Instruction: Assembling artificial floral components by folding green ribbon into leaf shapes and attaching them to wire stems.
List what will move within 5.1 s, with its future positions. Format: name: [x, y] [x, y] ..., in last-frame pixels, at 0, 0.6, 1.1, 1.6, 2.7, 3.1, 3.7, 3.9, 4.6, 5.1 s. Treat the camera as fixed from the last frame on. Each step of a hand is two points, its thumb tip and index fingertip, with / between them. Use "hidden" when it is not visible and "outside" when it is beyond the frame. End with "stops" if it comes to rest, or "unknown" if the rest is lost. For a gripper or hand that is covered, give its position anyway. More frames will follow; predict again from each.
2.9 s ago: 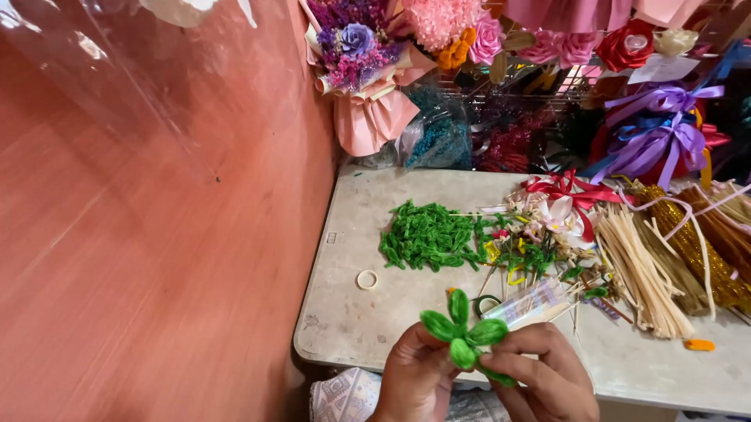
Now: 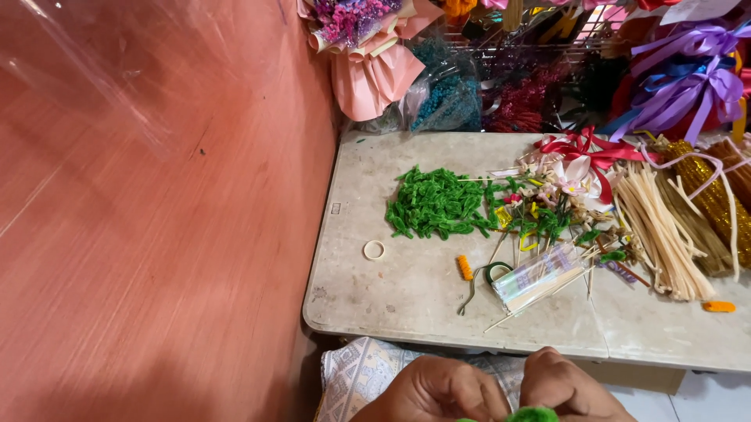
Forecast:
green pipe-cleaner leaf cluster: [527, 416] [517, 405] [519, 404] [531, 413] [518, 415] [513, 418] outside outside [507, 404] [450, 283]
left hand: outside/[478, 420] [496, 397]/[507, 392] [480, 382]/[500, 395] outside/[510, 410] outside outside outside outside [486, 414]/[494, 416] [458, 308]/[461, 293]
right hand: [554, 414]/[548, 421] [541, 409]/[537, 406] [568, 386]/[557, 382] [566, 418]/[554, 416] outside/[536, 367] [543, 419]/[534, 404] [523, 414]/[521, 406] [523, 421]/[518, 417] outside [543, 346]/[538, 330]

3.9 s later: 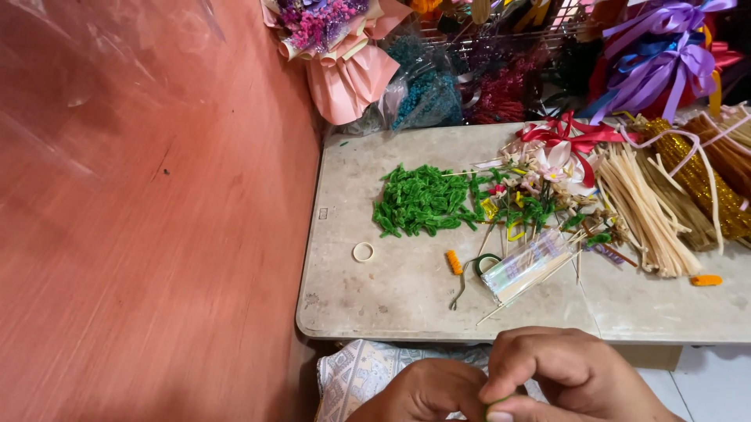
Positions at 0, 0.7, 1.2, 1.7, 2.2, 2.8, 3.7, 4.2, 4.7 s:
green pipe-cleaner leaf cluster: [494, 409] [481, 391] [428, 277] [461, 301] [471, 309] [446, 290] [472, 307] [473, 303] [475, 312]
left hand: outside [460, 403]/[470, 404] [437, 301]/[440, 286] [451, 299]/[459, 301] [454, 300]/[456, 286] [446, 299]/[450, 285] [467, 314]/[472, 310] [468, 311]/[472, 312] [476, 323]/[481, 313]
right hand: [495, 406]/[490, 403] [547, 416]/[524, 417] [524, 331]/[519, 316] [541, 306]/[548, 278] [521, 301]/[524, 280] [476, 326]/[473, 312] [493, 315]/[482, 308] [478, 330]/[486, 295] [490, 342]/[491, 315]

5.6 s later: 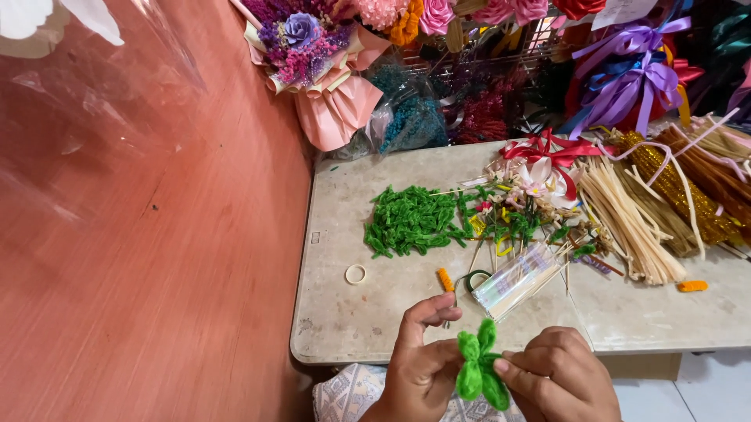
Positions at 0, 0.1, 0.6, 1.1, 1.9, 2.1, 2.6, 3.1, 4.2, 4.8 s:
green pipe-cleaner leaf cluster: [479, 362] [478, 365] [498, 394] [502, 396] [496, 405] [493, 402] [453, 335] [473, 357] [450, 337] [442, 335]
left hand: [468, 355]/[477, 360] [469, 355]/[478, 359] [495, 384]/[497, 387] [494, 388]/[503, 388] [482, 396]/[490, 403] [480, 397]/[488, 401] [446, 331]/[446, 322] [456, 341]/[458, 340] [429, 334]/[435, 329] [424, 339]/[430, 330]
right hand: [500, 378]/[496, 364] [504, 382]/[499, 362] [518, 382]/[503, 362] [522, 377]/[501, 344] [498, 377]/[491, 376] [517, 376]/[494, 348] [562, 328]/[547, 288] [492, 346]/[491, 349] [487, 336]/[475, 352] [464, 360]/[440, 365]

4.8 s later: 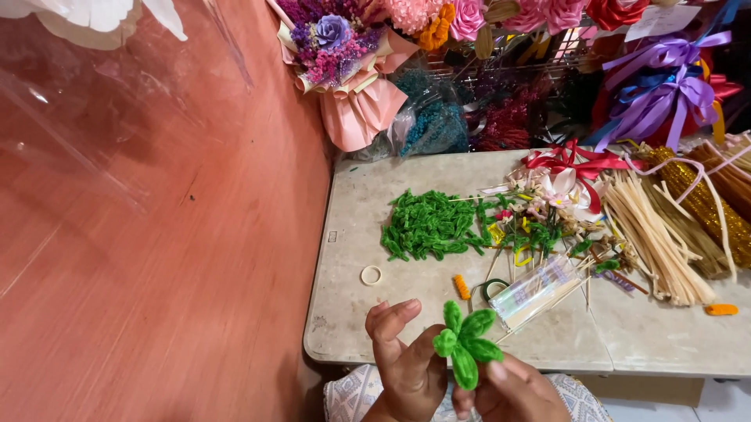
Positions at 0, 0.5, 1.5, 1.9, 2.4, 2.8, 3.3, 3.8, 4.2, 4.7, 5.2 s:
green pipe-cleaner leaf cluster: [462, 341] [470, 345] [443, 297] [446, 298] [448, 299] [447, 299] [455, 300] [456, 304] [446, 299] [453, 307] [455, 303]
left hand: [446, 344]/[452, 335] [451, 346]/[448, 332] [451, 320]/[445, 321] [452, 317]/[460, 315] [453, 319]/[458, 319] [453, 320]/[459, 318] [458, 320]/[467, 313] [459, 327]/[462, 334] [449, 321]/[460, 317] [456, 330]/[464, 330] [459, 327]/[469, 324]
right hand: [484, 368]/[458, 371] [489, 381]/[465, 382] [460, 347]/[466, 331] [460, 337]/[464, 329] [466, 338]/[465, 326] [474, 345]/[478, 332] [468, 339]/[472, 329] [469, 337]/[472, 340] [465, 346]/[467, 331] [481, 342]/[477, 337] [467, 350]/[472, 335]

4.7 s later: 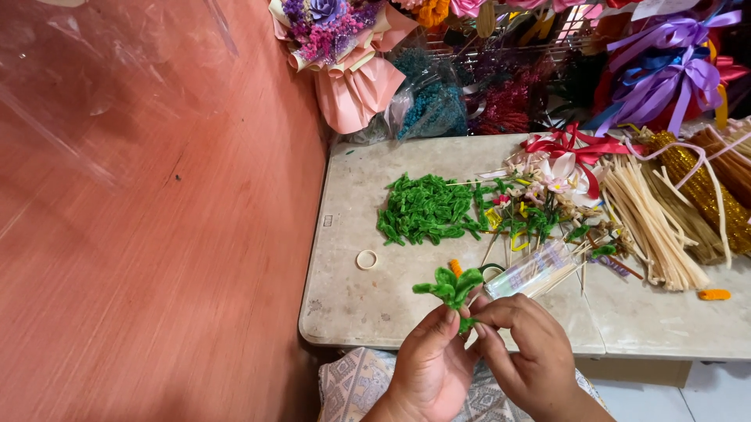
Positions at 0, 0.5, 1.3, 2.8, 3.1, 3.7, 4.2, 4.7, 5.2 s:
green pipe-cleaner leaf cluster: [452, 292] [453, 288] [450, 286] [478, 309] [494, 316] [466, 282] [462, 284] [464, 286] [468, 293]
left hand: [454, 314]/[462, 315] [457, 312]/[467, 309] [452, 309]/[456, 301] [473, 321]/[474, 308] [483, 327]/[490, 321] [463, 306]/[467, 301] [466, 307]/[472, 299] [460, 305]/[466, 308] [465, 313]/[472, 306]
right hand: [480, 327]/[475, 322] [465, 335]/[470, 320] [461, 323]/[466, 314] [477, 331]/[473, 319] [488, 343]/[478, 309] [483, 334]/[491, 313] [479, 312]/[479, 315] [470, 308]/[472, 320] [477, 322]/[470, 312]

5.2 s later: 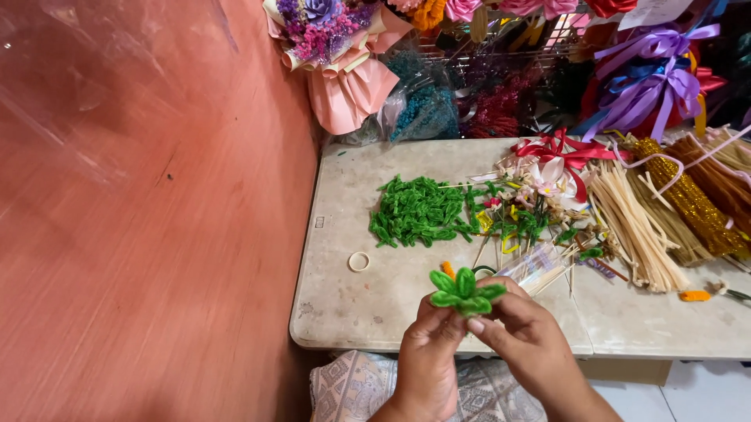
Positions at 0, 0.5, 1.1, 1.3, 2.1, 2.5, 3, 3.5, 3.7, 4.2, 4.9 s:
green pipe-cleaner leaf cluster: [465, 294] [497, 325] [501, 308] [505, 307] [496, 309] [506, 303] [508, 310] [500, 311] [512, 309] [532, 294] [532, 302]
left hand: [462, 314]/[469, 307] [494, 344]/[499, 330] [481, 335]/[490, 322] [479, 335]/[491, 329] [470, 327]/[466, 328] [478, 322]/[476, 323] [483, 334]/[477, 327] [465, 327]/[465, 318] [483, 321]/[482, 313] [499, 320]/[509, 312] [504, 316]/[502, 305]
right hand: [473, 323]/[466, 313] [494, 351]/[469, 319] [495, 328]/[472, 298] [500, 326]/[468, 296] [482, 329]/[478, 308] [491, 319]/[488, 302] [492, 328]/[485, 315] [489, 321]/[485, 311] [493, 323]/[494, 309] [511, 311]/[510, 295] [512, 318]/[506, 300]

